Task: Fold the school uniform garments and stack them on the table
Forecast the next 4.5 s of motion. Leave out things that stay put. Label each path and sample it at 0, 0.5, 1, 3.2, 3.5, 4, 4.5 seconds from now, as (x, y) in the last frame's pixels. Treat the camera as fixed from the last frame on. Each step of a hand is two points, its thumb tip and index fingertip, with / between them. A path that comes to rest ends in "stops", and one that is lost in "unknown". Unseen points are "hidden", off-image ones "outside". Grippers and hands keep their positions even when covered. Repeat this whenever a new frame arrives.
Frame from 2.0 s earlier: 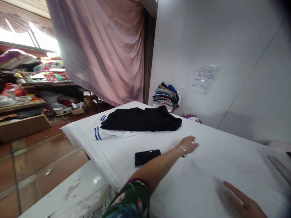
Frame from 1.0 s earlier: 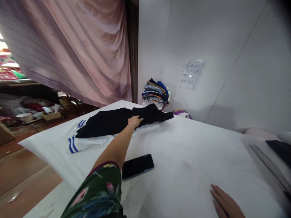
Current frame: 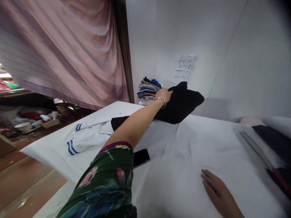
black school blazer: (169, 111) (213, 181) (205, 168) (190, 159) (194, 162) (210, 189) (218, 189)
left hand: (172, 91)/(168, 93) (248, 137)/(239, 139) (178, 132)/(173, 128) unknown
right hand: (204, 185)/(201, 175) (264, 177)/(241, 166) (242, 171)/(237, 167) (221, 147)/(227, 144) (224, 183)/(219, 174) outside/(261, 205) (231, 214)/(225, 188)

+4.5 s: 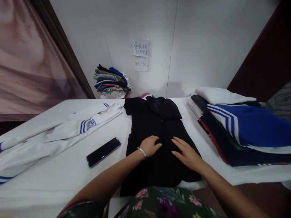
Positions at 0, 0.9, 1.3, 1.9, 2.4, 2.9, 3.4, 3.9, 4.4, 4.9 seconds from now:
black school blazer: (163, 139) (160, 134) (160, 132) (162, 135) (168, 138) (165, 141) (161, 141) (160, 142) (160, 139) (160, 137)
left hand: (160, 144)/(159, 139) (168, 155)/(169, 144) (168, 157)/(170, 143) (173, 160)/(174, 141) (224, 172)/(219, 153) (140, 124)/(134, 122) (130, 129)/(127, 127) (146, 116)/(143, 115) (160, 110)/(158, 109) (155, 110)/(155, 110)
right hand: (176, 152)/(173, 140) (174, 113)/(175, 112) (185, 89)/(185, 91) (171, 121)/(176, 116) (199, 126)/(194, 118) (192, 126)/(195, 123) (192, 132)/(192, 129) (174, 120)/(173, 116) (172, 120)/(172, 116) (167, 114)/(166, 114)

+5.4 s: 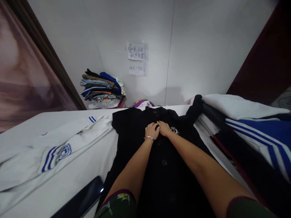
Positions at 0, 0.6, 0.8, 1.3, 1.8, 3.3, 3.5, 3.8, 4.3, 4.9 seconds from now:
black school blazer: (164, 162) (164, 162) (163, 162) (162, 162) (163, 162) (163, 161) (163, 161) (163, 161) (164, 161) (166, 171)
left hand: (159, 127)/(158, 123) (157, 128)/(158, 127) (155, 125)/(156, 119) (149, 120)/(151, 121) (147, 120)/(148, 118) (156, 127)/(153, 124) (156, 127)/(153, 124) (156, 127)/(153, 123) (156, 127)/(153, 124) (159, 127)/(157, 131)
right hand: (159, 128)/(156, 122) (160, 125)/(160, 120) (160, 128)/(161, 123) (161, 128)/(161, 123) (161, 127)/(162, 124) (190, 111)/(197, 104) (194, 107)/(195, 103) (201, 105)/(199, 107) (183, 115)/(185, 115) (197, 154)/(202, 152)

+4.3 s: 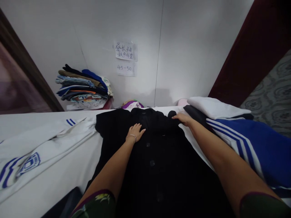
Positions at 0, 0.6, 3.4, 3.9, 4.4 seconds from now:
black school blazer: (152, 163) (154, 173) (144, 190) (148, 199) (144, 190)
left hand: (145, 129)/(142, 126) (147, 129)/(146, 133) (140, 123)/(157, 114) (173, 172)/(169, 162) (164, 158)/(171, 162)
right hand: (171, 116)/(173, 116) (183, 153)/(187, 150) (155, 151)/(157, 142) (174, 151)/(170, 149) (163, 147)/(160, 138)

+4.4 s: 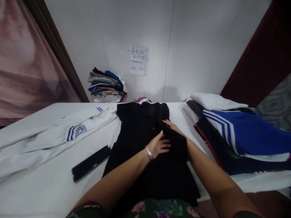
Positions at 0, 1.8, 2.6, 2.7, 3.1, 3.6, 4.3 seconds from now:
black school blazer: (148, 150) (147, 148) (145, 142) (145, 142) (145, 143) (145, 145) (146, 152)
left hand: (162, 131)/(168, 136) (160, 150)/(156, 143) (172, 158)/(168, 145) (173, 158)/(168, 145) (174, 157)/(168, 145) (174, 158)/(169, 145) (174, 158)/(171, 149)
right hand: (163, 126)/(162, 122) (175, 143)/(175, 133) (156, 116)/(160, 112) (156, 118)/(159, 114) (160, 118)/(163, 115) (170, 142)/(172, 134) (179, 156)/(175, 152)

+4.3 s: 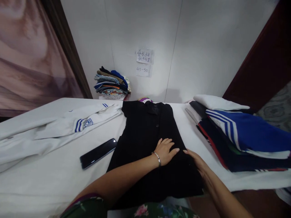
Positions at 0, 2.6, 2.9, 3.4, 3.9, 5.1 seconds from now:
black school blazer: (150, 145) (149, 52) (154, 123) (150, 128) (141, 127) (145, 126)
right hand: (183, 150)/(179, 146) (228, 64)/(220, 63) (191, 133)/(193, 128) (191, 146)/(193, 142) (184, 139)/(185, 130) (199, 133)/(202, 133)

